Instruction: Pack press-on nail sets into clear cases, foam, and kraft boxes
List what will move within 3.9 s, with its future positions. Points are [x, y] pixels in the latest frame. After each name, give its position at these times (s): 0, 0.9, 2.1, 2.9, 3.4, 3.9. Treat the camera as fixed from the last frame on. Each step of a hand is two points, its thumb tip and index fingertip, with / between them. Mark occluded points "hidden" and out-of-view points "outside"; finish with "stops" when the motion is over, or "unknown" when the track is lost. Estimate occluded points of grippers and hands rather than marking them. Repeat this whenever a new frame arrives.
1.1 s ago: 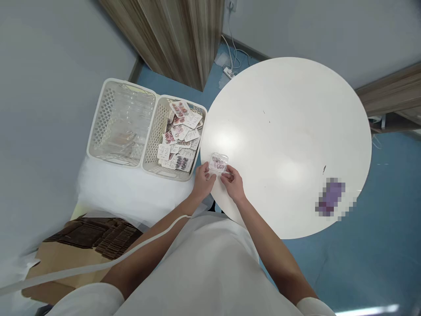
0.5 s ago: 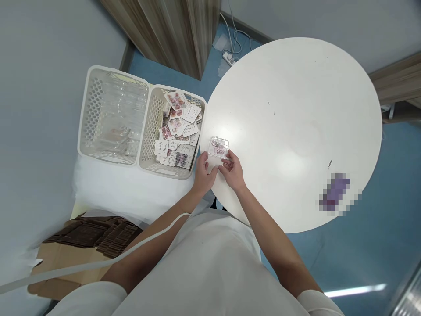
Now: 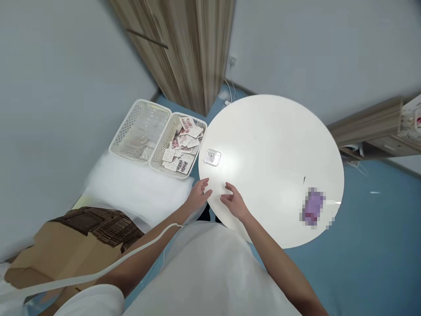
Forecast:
white foam wrapping sheet: [132, 189] [132, 189] [132, 189] [125, 184] [126, 182] [118, 187]
left hand: [210, 190]/[209, 179] [198, 234]/[195, 219] [135, 219]/[141, 209] [137, 188]/[142, 189] [134, 192]/[141, 190] [127, 205]/[132, 197]
right hand: [222, 197]/[226, 183] [214, 229]/[211, 216] [154, 206]/[156, 188] [149, 201]/[139, 193] [141, 180]/[141, 179] [145, 186]/[142, 185]

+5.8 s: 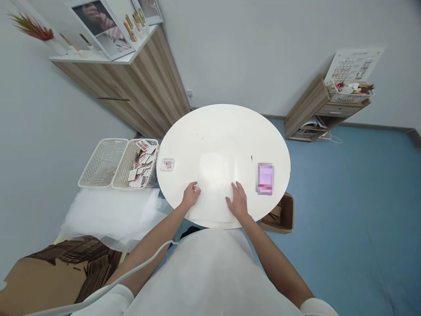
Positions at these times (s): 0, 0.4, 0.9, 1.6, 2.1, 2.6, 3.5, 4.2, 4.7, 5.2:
clear plastic case of press-on nails: [168, 164] [168, 164] [168, 164] [167, 165] [184, 175] [218, 187] [216, 195] [216, 195] [216, 195] [215, 199]
white foam wrapping sheet: [216, 186] [216, 180] [217, 178] [217, 178] [217, 178] [217, 178] [218, 183] [217, 190] [218, 185] [218, 186]
left hand: [199, 190]/[197, 183] [206, 202]/[206, 189] [206, 196]/[204, 182] [164, 175]/[162, 168] [178, 187]/[180, 178] [209, 201]/[212, 191] [202, 211]/[205, 204] [196, 208]/[200, 208] [197, 200]/[199, 202] [204, 209]/[210, 204]
right hand: [229, 198]/[232, 185] [225, 200]/[227, 187] [218, 191]/[225, 179] [159, 173]/[172, 166] [179, 189]/[189, 178] [217, 210]/[221, 193] [228, 209]/[224, 208] [227, 218]/[226, 214] [231, 207]/[229, 207] [222, 210]/[219, 208]

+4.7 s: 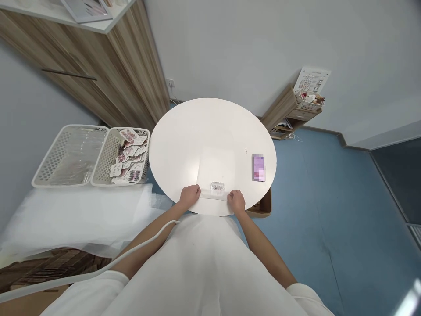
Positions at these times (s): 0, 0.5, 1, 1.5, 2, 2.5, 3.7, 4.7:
white foam wrapping sheet: [216, 176] [217, 177] [216, 176] [216, 177] [215, 179] [215, 179] [211, 182] [210, 183]
left hand: [199, 191]/[200, 194] [207, 199]/[212, 194] [210, 203]/[214, 195] [212, 191]/[213, 192] [210, 181]/[211, 183] [208, 182]/[212, 179] [202, 185]/[199, 189] [211, 200]/[217, 187]
right hand: [231, 195]/[229, 196] [224, 199]/[220, 197] [218, 204]/[217, 198] [220, 192]/[219, 190] [223, 183]/[219, 182] [227, 185]/[220, 184] [222, 185]/[221, 184] unknown

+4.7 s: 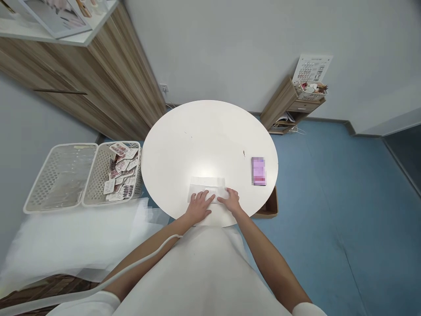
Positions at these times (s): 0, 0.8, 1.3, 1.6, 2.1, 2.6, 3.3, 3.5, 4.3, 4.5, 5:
white foam wrapping sheet: [208, 191] [206, 192] [203, 190] [197, 197] [199, 195] [204, 193] stops
left hand: [210, 210]/[215, 196] [210, 213]/[212, 195] [196, 204]/[186, 195] unknown

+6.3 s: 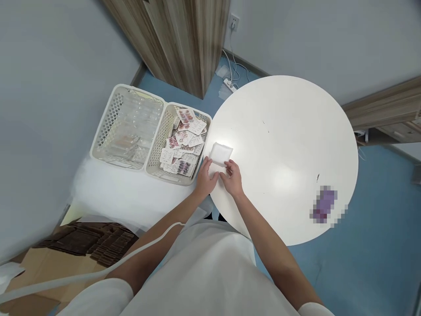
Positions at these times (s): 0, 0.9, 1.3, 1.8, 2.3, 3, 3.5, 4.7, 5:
brown kraft folding box: [56, 276] [56, 276] [56, 276] [56, 276] [78, 289] [74, 293] outside [263, 211] [275, 211]
left hand: [217, 173]/[213, 159] [207, 250]/[204, 228] [163, 279]/[160, 259] [109, 302]/[95, 291] [117, 306]/[113, 289] outside/[108, 305] outside/[122, 313] [240, 235]/[238, 228] [248, 220]/[246, 211]
right hand: [223, 174]/[225, 162] [225, 228]/[221, 222] [177, 251]/[176, 240] [125, 270]/[115, 259] [111, 270]/[113, 266] [132, 299]/[126, 286] outside/[101, 282] unknown

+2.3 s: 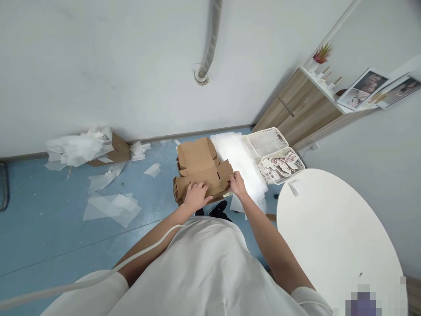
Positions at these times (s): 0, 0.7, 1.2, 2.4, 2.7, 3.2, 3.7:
brown kraft folding box: [201, 171] [202, 170] [208, 170] [312, 245] [320, 253] [324, 245] [324, 244]
left hand: [211, 196]/[209, 188] [205, 188]/[206, 192] [216, 198]/[218, 199] [296, 235]/[292, 232] [300, 235]/[297, 232] [300, 234]/[303, 222] [298, 239]/[309, 237]
right hand: [231, 177]/[231, 177] [214, 203]/[214, 194] [240, 183]/[242, 174] unknown

